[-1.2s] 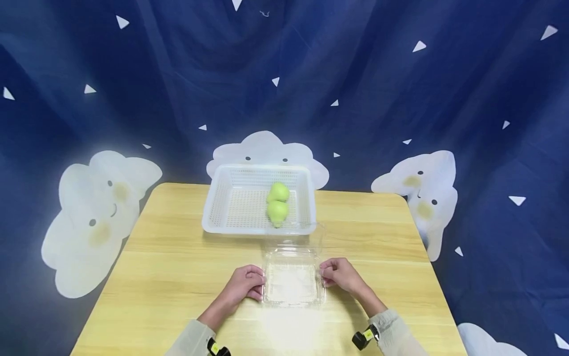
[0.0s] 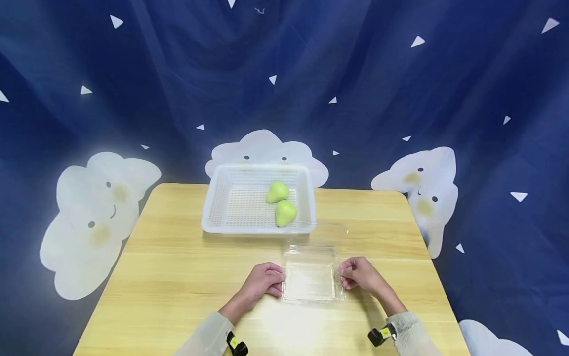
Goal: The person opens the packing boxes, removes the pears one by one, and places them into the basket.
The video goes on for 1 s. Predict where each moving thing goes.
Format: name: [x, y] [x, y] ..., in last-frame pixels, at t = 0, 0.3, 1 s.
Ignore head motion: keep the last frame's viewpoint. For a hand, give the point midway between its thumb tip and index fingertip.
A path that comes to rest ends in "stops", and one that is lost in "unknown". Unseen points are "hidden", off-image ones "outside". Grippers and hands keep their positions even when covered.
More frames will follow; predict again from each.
clear plastic clamshell box: [312, 267] [321, 268] [341, 267]
left hand: [283, 278] [289, 279] [264, 273]
right hand: [338, 274] [349, 274] [372, 276]

